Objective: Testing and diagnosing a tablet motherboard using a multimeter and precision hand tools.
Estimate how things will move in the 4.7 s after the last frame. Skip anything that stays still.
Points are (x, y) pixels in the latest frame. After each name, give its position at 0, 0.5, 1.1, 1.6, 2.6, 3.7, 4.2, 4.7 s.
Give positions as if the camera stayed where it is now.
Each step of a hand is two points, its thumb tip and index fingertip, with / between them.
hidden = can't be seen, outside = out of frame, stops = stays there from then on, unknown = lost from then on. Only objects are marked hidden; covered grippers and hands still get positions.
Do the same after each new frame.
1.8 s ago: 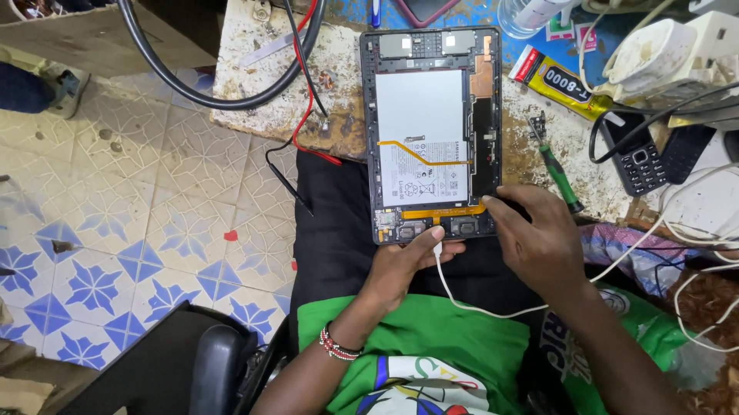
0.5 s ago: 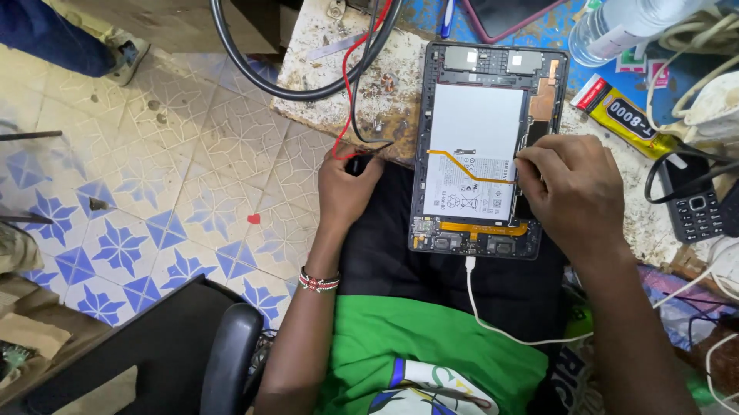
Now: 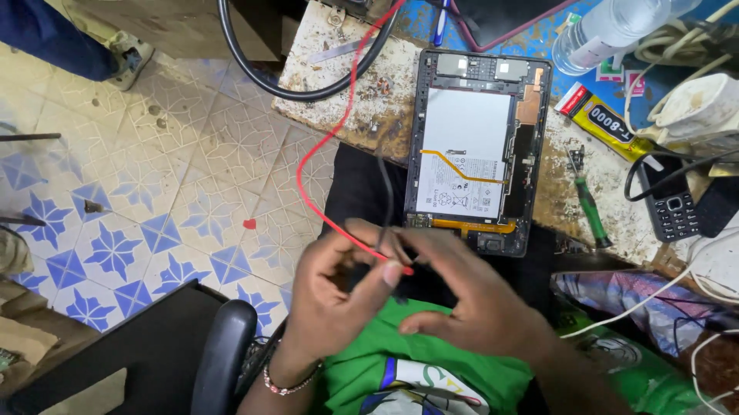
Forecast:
red and black multimeter probes: (387, 261) (417, 250) (351, 227) (353, 223) (374, 228) (377, 183) stops
green precision screwdriver: (589, 207) (589, 207) (589, 207) (589, 207) (589, 207) (497, 204) (516, 257) (510, 269)
small metal connector bracket: (456, 151) (456, 151) (449, 150) (457, 164) (474, 193) (477, 199) stops
left hand: (397, 260)/(394, 257) (430, 241)/(451, 267) (363, 206)/(388, 233) (366, 205)/(390, 232) (400, 206)/(409, 217) (424, 228)/(434, 220) (434, 211)/(452, 212) (436, 226)/(448, 217)
right hand: (410, 312)/(401, 242) (462, 258)/(448, 242) (458, 145)/(454, 144) (456, 151)/(455, 148) (488, 197)/(484, 190) (509, 216)/(507, 203) (518, 267)/(523, 255) (518, 275)/(520, 258)

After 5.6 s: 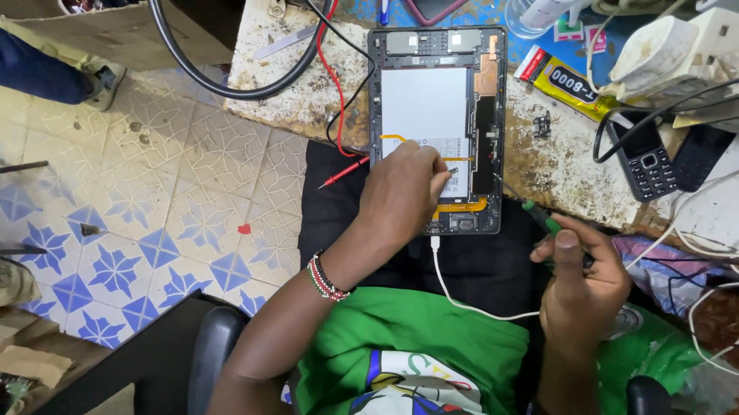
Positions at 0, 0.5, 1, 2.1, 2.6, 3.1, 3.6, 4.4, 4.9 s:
green precision screwdriver: (548, 224) (557, 223) (553, 217) (515, 222) (506, 227) (508, 229) (548, 223) (545, 217) (545, 216)
small metal connector bracket: (451, 172) (449, 157) hidden hidden hidden hidden hidden hidden hidden
left hand: (446, 175)/(438, 178) (445, 176)/(435, 174) (456, 162)/(442, 149) (502, 240)/(498, 227) (488, 237)/(464, 231) (487, 242)/(471, 237) (468, 197)/(473, 189) (483, 188)/(469, 191) (479, 190)/(465, 197)
right hand: (565, 229)/(560, 217) (574, 228)/(567, 213) (573, 224)/(566, 210) (525, 231)/(517, 208) (503, 232)/(499, 218) (504, 234)/(502, 229) (542, 223)/(533, 221) stops

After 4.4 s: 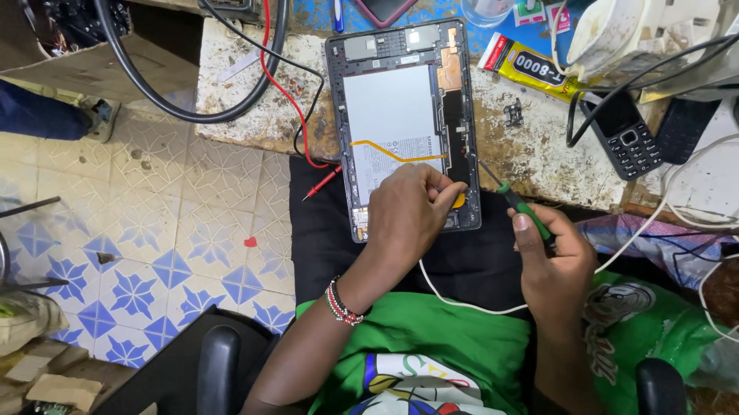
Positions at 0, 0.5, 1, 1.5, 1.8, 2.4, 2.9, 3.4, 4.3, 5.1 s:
green precision screwdriver: (523, 211) (523, 210) (524, 209) (541, 209) (531, 210) (528, 209) (523, 209) (517, 210) (494, 186) (479, 186)
left hand: (459, 187)/(447, 191) (455, 190)/(443, 197) (448, 189)/(439, 192) (450, 200)/(442, 194) (447, 196)/(445, 191) (452, 191)/(445, 193) (448, 193)/(446, 194) (446, 191)/(448, 197) (438, 185)/(438, 185) (442, 201)/(440, 198)
right hand: (521, 213)/(510, 210) (520, 214)/(510, 211) (522, 214)/(513, 209) (544, 219)/(546, 200) (535, 220)/(535, 204) (533, 219)/(531, 204) (527, 219)/(526, 204) (521, 219)/(522, 204) (498, 200)/(493, 182) (481, 198)/(476, 181)

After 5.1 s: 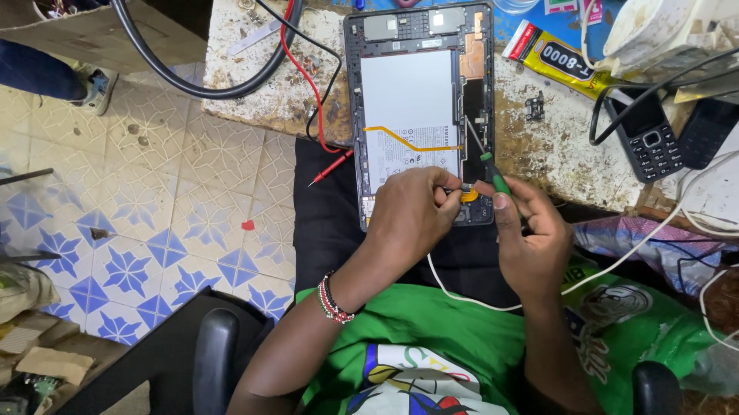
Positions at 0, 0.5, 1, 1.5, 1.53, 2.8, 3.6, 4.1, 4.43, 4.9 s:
green precision screwdriver: (498, 181) (499, 183) (492, 188) (489, 194) (488, 194) (489, 197) (539, 204) (533, 202) (525, 199) (524, 198)
right hand: (499, 193)/(495, 175) (502, 196)/(497, 178) (498, 201)/(495, 182) (493, 205)/(491, 185) (493, 205)/(491, 184) (494, 203)/(491, 182) (530, 206)/(549, 194) (538, 214)/(541, 201) (532, 213)/(534, 196) (530, 211)/(528, 192)

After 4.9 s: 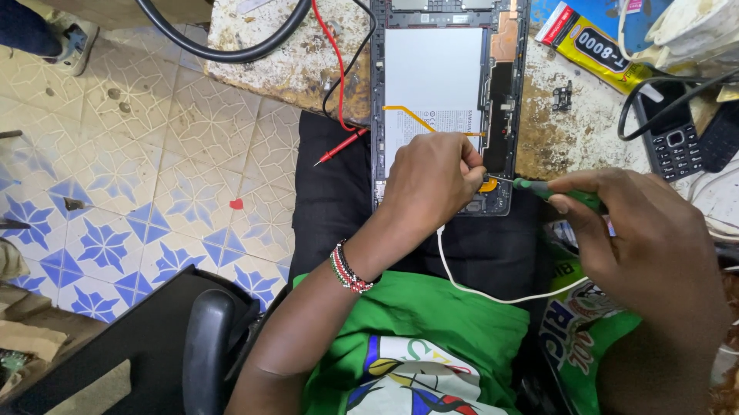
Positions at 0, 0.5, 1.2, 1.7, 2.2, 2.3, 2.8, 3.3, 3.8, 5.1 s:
green precision screwdriver: (552, 193) (552, 191) (549, 192) (550, 192) (549, 189) (549, 189) (540, 188) (540, 179) (540, 181) (574, 185)
right hand: (558, 207)/(557, 187) (553, 206)/(551, 185) (547, 209)/(547, 188) (553, 205)/(552, 185) (549, 203)/(550, 185) (549, 203)/(549, 185) (536, 206)/(542, 185) (521, 183)/(551, 174) (528, 191)/(546, 177) (591, 177)/(596, 173)

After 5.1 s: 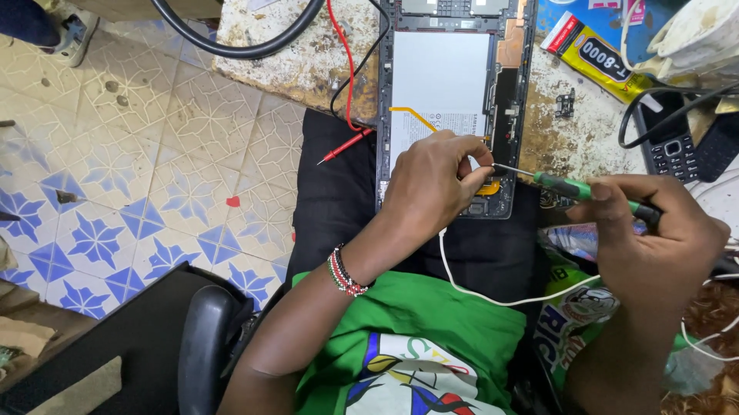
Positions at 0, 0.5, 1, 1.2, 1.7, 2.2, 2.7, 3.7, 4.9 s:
green precision screwdriver: (577, 190) (578, 191) (574, 193) (571, 194) (574, 197) (573, 200) (566, 202) (552, 190) (537, 194)
left hand: (486, 170)/(486, 167) (491, 172)/(486, 166) (493, 175)/(483, 166) (493, 176)/(483, 167) (495, 177)/(487, 167) (492, 180)/(486, 166) (486, 177)/(468, 171) (475, 173)/(458, 174) (368, 194)/(412, 209)
right hand: (595, 183)/(599, 179) (595, 182)/(601, 181) (588, 187)/(596, 182) (579, 191)/(589, 186) (587, 190)/(596, 187) (582, 199)/(594, 189) (569, 203)/(581, 196) (515, 177)/(573, 202) (529, 214)/(543, 185)

